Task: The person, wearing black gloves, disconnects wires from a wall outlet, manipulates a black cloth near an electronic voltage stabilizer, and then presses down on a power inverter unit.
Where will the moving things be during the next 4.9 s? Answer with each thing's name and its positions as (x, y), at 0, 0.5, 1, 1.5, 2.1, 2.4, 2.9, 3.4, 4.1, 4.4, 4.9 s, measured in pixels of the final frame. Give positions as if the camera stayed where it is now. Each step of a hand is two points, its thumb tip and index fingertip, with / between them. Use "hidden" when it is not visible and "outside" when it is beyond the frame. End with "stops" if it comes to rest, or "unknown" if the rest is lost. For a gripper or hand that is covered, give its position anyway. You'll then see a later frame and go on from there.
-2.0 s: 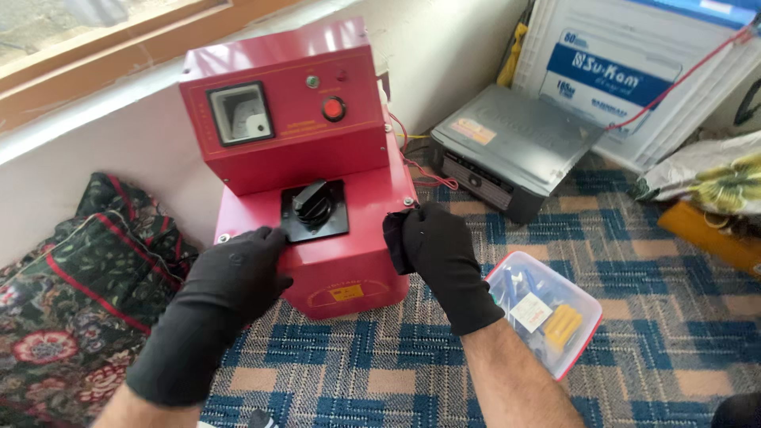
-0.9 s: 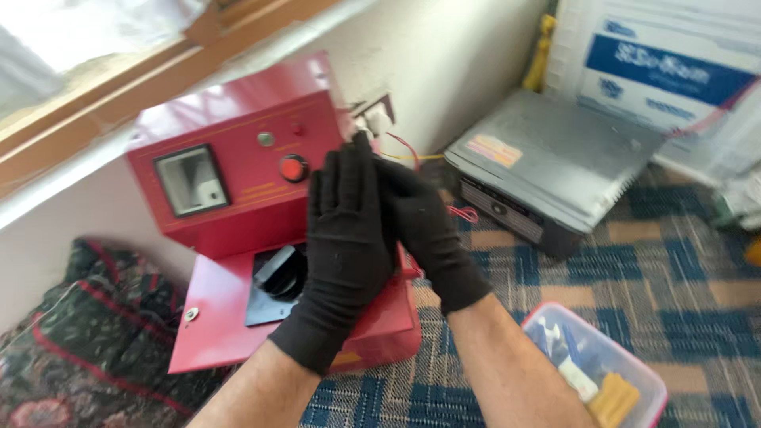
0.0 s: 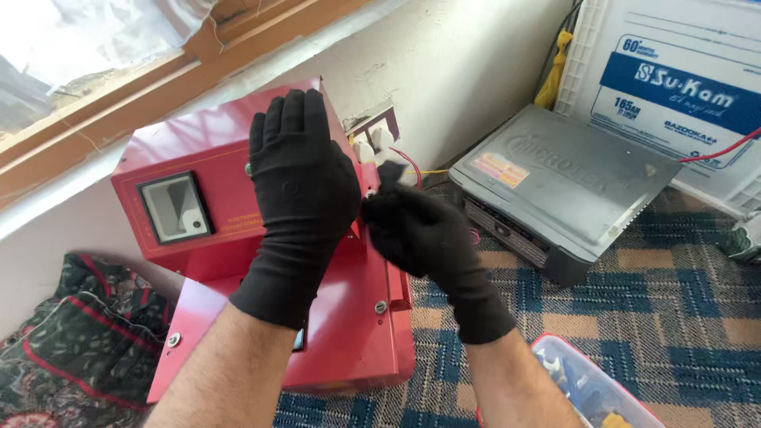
black cloth: (385, 202) (374, 185) (390, 221) (403, 250) (427, 241) (428, 243) (419, 236) (410, 221) hidden hidden hidden
left hand: (336, 146)/(315, 91) (353, 165)/(326, 118) (399, 257)/(412, 213) (388, 258)/(396, 230) (362, 356)/(355, 307) (359, 360)/(355, 312) (371, 354)/(383, 309) (399, 336)/(403, 282) (238, 256)/(234, 274) (232, 265)/(230, 284) (232, 274)/(228, 298)
right hand: (381, 224)/(378, 197) (372, 227)/(366, 187) (392, 247)/(389, 225) (404, 241)/(395, 236) (415, 245)/(411, 241) (416, 245)/(410, 245) (409, 234)/(404, 228) (402, 223)/(397, 221) (420, 228)/(418, 211) (415, 232)/(417, 213) (409, 225)/(410, 209)

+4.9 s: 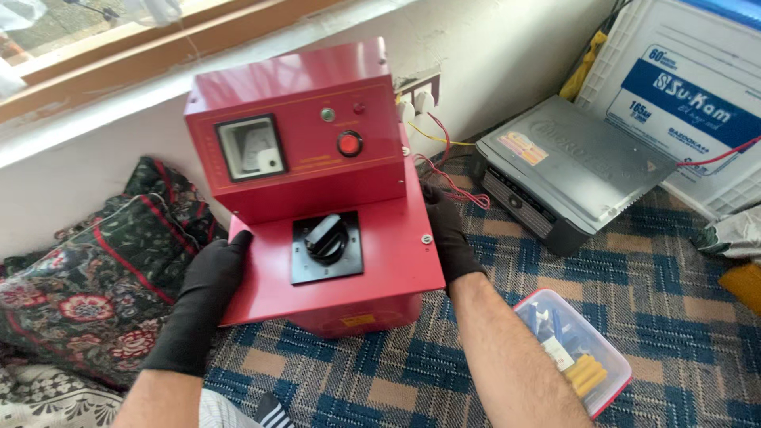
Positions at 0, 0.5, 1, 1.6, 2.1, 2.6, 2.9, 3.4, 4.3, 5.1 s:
black cloth: hidden (412, 195) (423, 200) hidden hidden hidden hidden hidden hidden (471, 156)
left hand: (244, 235)/(236, 260) (216, 230)/(211, 240) (400, 255)/(404, 240) (435, 213)/(447, 191) (449, 215)/(451, 183) (456, 220)/(451, 173) (465, 227)/(460, 177) (467, 232)/(458, 190) (457, 208)/(452, 173) (443, 157)/(427, 136)
right hand: (412, 200)/(412, 186) (405, 191)/(401, 190) (422, 198)/(411, 207) (437, 202)/(429, 192) (436, 199)/(431, 190) (440, 204)/(450, 186) (440, 208)/(445, 172) (430, 217)/(433, 185) (431, 195)/(436, 167) (475, 157)/(475, 148)

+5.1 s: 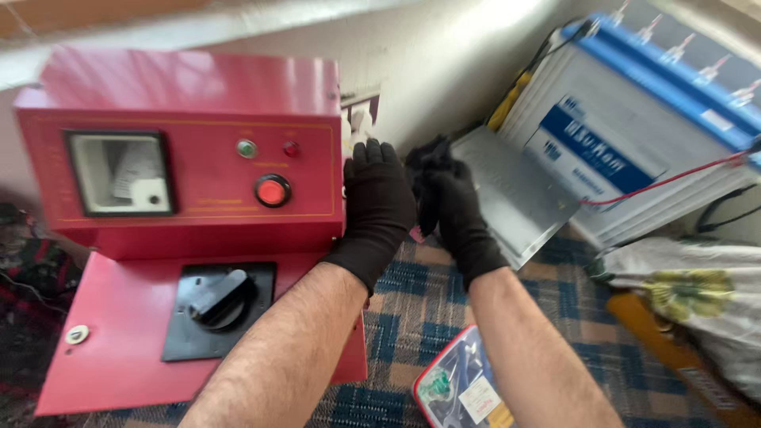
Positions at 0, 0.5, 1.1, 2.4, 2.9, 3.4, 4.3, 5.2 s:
black cloth: (428, 172) (412, 159) (406, 160) hidden (380, 195) (382, 208) (424, 263) (425, 264)
left hand: (400, 170)/(386, 144) (398, 171)/(383, 134) (396, 194)/(378, 160) (371, 233)/(378, 179) (358, 213)/(359, 195) (368, 209)/(371, 190) (395, 212)/(394, 209) (441, 306)/(435, 294)
right hand: (433, 174)/(433, 165) (412, 162)/(407, 154) (408, 177)/(405, 161) (336, 202)/(332, 185) (380, 192)/(386, 186) (376, 198)/(374, 211) (428, 263)/(421, 259) (429, 272)/(425, 252)

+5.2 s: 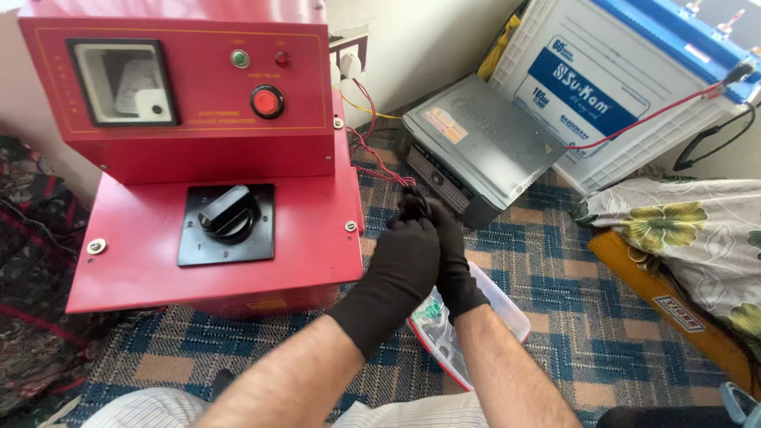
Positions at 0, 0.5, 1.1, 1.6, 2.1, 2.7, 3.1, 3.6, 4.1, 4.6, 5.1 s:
black cloth: (411, 207) (410, 232) (427, 233) (423, 202) (409, 181) (368, 158) (375, 157) (375, 203) (373, 209) (384, 203) (396, 217)
thin red looped wire: (375, 163) (375, 163) (375, 163) (375, 163) (354, 166) (362, 190) (359, 184) (361, 175) (363, 180) (367, 177) (361, 183)
clear plastic box with red rim: (468, 326) (462, 321) (495, 298) (505, 299) stops
left hand: (425, 241)/(421, 231) (424, 308)/(412, 310) (449, 281)/(444, 282) (438, 271)/(436, 273) (380, 188)/(363, 181) (379, 227)/(363, 208) (369, 223)/(356, 204) (371, 210)/(369, 200) (364, 212)/(371, 204) (373, 211)/(380, 200) (375, 213)/(379, 212)
right hand: (415, 216)/(411, 199) (411, 226)/(404, 230) (425, 234)/(423, 236) (426, 195)/(418, 196) (415, 184)/(413, 176) (372, 166)/(370, 151) (374, 155)/(369, 156) (379, 207)/(376, 211) (371, 217)/(372, 211) (379, 225)/(382, 201) (394, 228)/(398, 212)

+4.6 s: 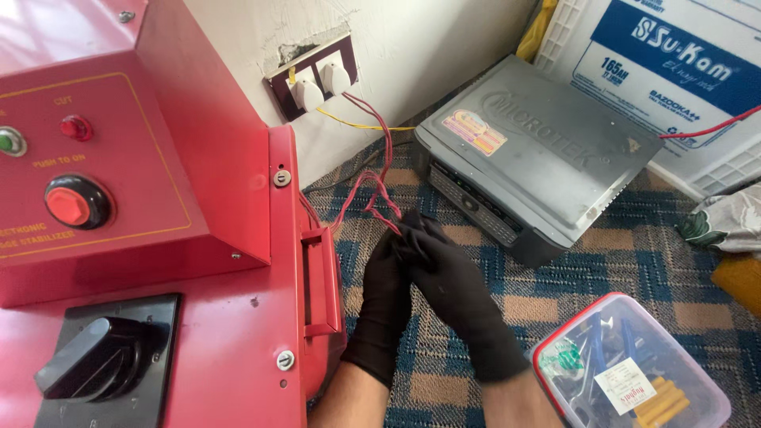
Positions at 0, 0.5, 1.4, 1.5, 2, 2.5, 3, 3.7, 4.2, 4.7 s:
black cloth: (411, 233) (432, 247) (448, 237) (461, 232) (423, 243) (403, 230) (399, 206) (394, 206) (390, 203) (393, 187)
thin red looped wire: (380, 202) (377, 207) (338, 166) (338, 166) (338, 166) (338, 166) (338, 166) (338, 166) (338, 166) (350, 153)
left hand: (401, 240)/(409, 222) (406, 239)/(412, 235) (460, 264)/(451, 235) (490, 293)/(473, 247) (399, 262)/(418, 238) (383, 241)/(401, 239) (369, 227)/(376, 218) (364, 224)/(371, 212) (360, 227)/(371, 209) (358, 212)/(371, 194)
right hand: (409, 265)/(408, 230) (432, 263)/(434, 240) (451, 266)/(442, 237) (459, 259)/(450, 231) (422, 254)/(400, 222) (373, 132)/(377, 102) (363, 111)/(361, 66) (337, 125)/(340, 70) (327, 122)/(335, 72) (384, 146)/(386, 130)

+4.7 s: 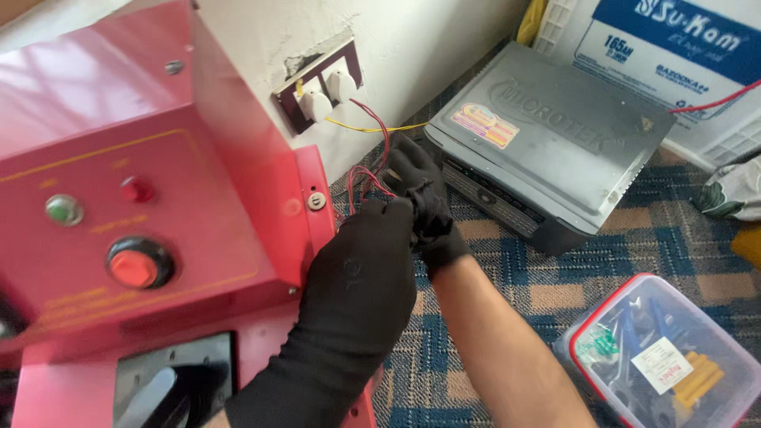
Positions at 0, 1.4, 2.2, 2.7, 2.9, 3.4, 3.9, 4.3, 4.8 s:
black cloth: (430, 214) (313, 79) (314, 84) (315, 86) (315, 87) (377, 91) (482, 138) (463, 114) (559, 176)
thin red looped wire: (371, 178) (386, 192) stops
left hand: (396, 244)/(408, 224) (432, 237)/(432, 170) (402, 104)/(379, 53) (285, 70)/(267, 68) (292, 65)/(276, 64) (349, 51)/(328, 57) (391, 211)/(388, 201) (438, 182)/(434, 154) (514, 181)/(502, 170)
right hand: (396, 160)/(394, 142) (328, 78)/(311, 70) (359, 62)/(360, 54) (320, 76)/(315, 53) (316, 96)/(316, 97) (377, 88)/(375, 83) (479, 139)/(474, 132) (430, 150)/(425, 123) (547, 188)/(533, 173)

